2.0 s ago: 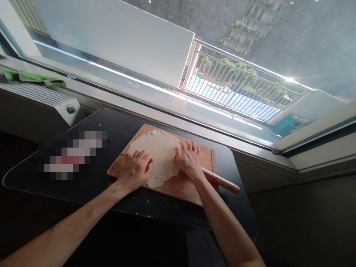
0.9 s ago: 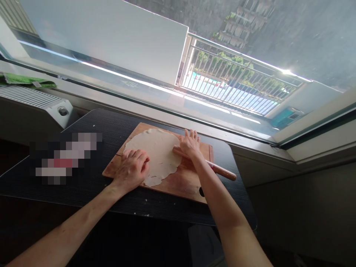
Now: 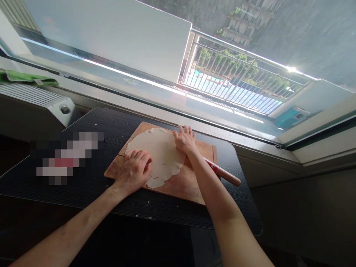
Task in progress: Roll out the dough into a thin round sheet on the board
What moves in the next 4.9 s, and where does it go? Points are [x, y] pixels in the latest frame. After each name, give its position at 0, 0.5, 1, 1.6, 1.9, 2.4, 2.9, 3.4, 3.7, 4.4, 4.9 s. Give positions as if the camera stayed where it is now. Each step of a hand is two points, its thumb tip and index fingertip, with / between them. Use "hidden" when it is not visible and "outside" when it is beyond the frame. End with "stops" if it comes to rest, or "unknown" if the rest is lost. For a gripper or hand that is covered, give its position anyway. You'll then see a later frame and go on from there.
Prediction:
wooden rolling pin: [207, 163] [205, 165] [201, 170] [199, 172] [202, 166] [212, 164] [211, 166] [207, 162] [192, 158] [191, 160] [189, 159]
left hand: [149, 163]/[151, 163] [149, 163]/[154, 160] [150, 163]/[154, 160] [150, 162]/[153, 160] [154, 156]/[158, 150] [182, 157]/[180, 145] [167, 155]/[168, 143] [159, 163]/[163, 152] [140, 157]/[144, 152] stops
right hand: [174, 132]/[179, 127] [176, 131]/[180, 128] [168, 134]/[174, 129] [164, 135]/[170, 128] [186, 138]/[190, 135] [205, 154]/[205, 153] [204, 156]/[204, 154] [197, 155]/[196, 152] [170, 147]/[171, 146] [158, 144]/[160, 135] [154, 139]/[159, 130]

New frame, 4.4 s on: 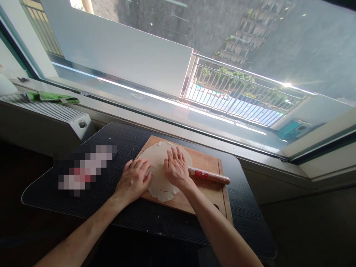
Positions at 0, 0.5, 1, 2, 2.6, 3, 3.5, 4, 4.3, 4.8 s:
wooden rolling pin: [197, 173] [195, 172] [196, 169] [195, 165] [195, 173] [195, 174] [192, 181] [192, 178] [194, 175] [192, 180]
right hand: [165, 157]/[167, 148] [162, 152]/[166, 143] [164, 149]/[167, 142] [168, 144]/[171, 139] [164, 150]/[167, 143] [165, 152]/[167, 145] [157, 165]/[157, 154] [158, 160]/[161, 150] [162, 155]/[165, 146] [156, 162]/[160, 151]

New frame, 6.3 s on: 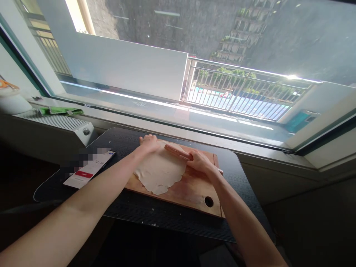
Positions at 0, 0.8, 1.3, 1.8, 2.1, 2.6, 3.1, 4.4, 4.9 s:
wooden rolling pin: [193, 159] [210, 162] [209, 166] [210, 168] [209, 169] [210, 170] [210, 170] [203, 190] [201, 181]
pale dough sheet: [161, 165] [170, 160] [169, 160] [169, 159] [169, 160] [170, 158] [170, 157] [164, 164] [163, 163]
left hand: [158, 144]/[156, 143] [181, 166]/[180, 162] [168, 176]/[169, 177] [165, 172]/[165, 174] [157, 177]/[163, 174] [162, 166]/[166, 166] [165, 168]/[165, 168] [151, 175]/[152, 177] [153, 173]/[153, 175]
right hand: [188, 161]/[189, 159] [203, 165]/[202, 162] [204, 169]/[203, 168] [205, 173]/[204, 172] [204, 173]/[205, 171] [205, 172]/[205, 173] [206, 172]/[204, 171] [173, 157]/[173, 153] [177, 152]/[177, 149]

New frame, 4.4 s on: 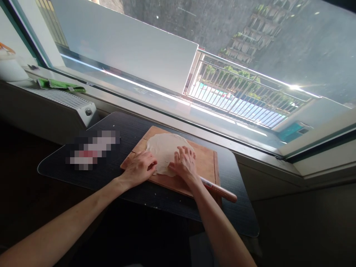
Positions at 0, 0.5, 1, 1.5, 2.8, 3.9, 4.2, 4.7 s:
wooden rolling pin: [202, 182] [202, 173] [203, 172] [203, 174] [202, 172] [202, 171] [198, 176] [200, 173]
right hand: [177, 148]/[177, 145] [182, 144]/[181, 142] [185, 141]/[185, 142] [179, 145]/[179, 144] [178, 142]/[181, 140] [178, 140]/[182, 138] [172, 145]/[175, 140] [173, 144]/[177, 141]

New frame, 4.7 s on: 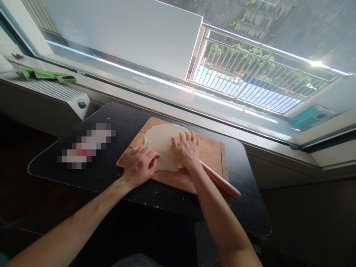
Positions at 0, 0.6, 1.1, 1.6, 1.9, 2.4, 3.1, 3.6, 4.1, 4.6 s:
wooden rolling pin: [205, 168] [207, 163] [202, 171] [201, 174] [204, 167] [200, 173] [205, 166] [202, 172] [204, 164] [205, 162]
right hand: [174, 138]/[178, 134] [181, 132]/[186, 130] [172, 139]/[178, 132] [169, 143]/[173, 133] [176, 137]/[180, 132] [169, 143]/[172, 135] [179, 135]/[186, 130] [173, 137]/[178, 132] [178, 134]/[184, 128] [186, 131]/[191, 128]

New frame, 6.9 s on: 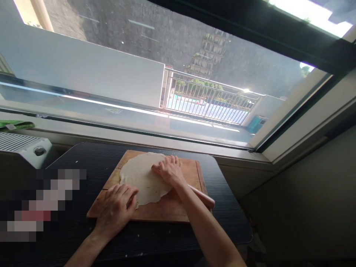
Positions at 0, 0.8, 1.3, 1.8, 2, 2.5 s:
wooden rolling pin: [183, 185] [185, 176] [195, 172] [183, 173] [180, 169] [177, 168]
pale dough sheet: [147, 178] [148, 177] [148, 178] [145, 187] stops
left hand: [135, 194]/[138, 192] [143, 191]/[146, 186] [166, 186]/[168, 190] [161, 198]/[162, 203] [143, 191]/[142, 191] [124, 184]/[122, 185]
right hand: [159, 162]/[162, 161] [169, 158]/[171, 156] [189, 176]/[190, 171] [174, 166]/[175, 166] [173, 168]/[173, 165] [172, 169]/[170, 164]

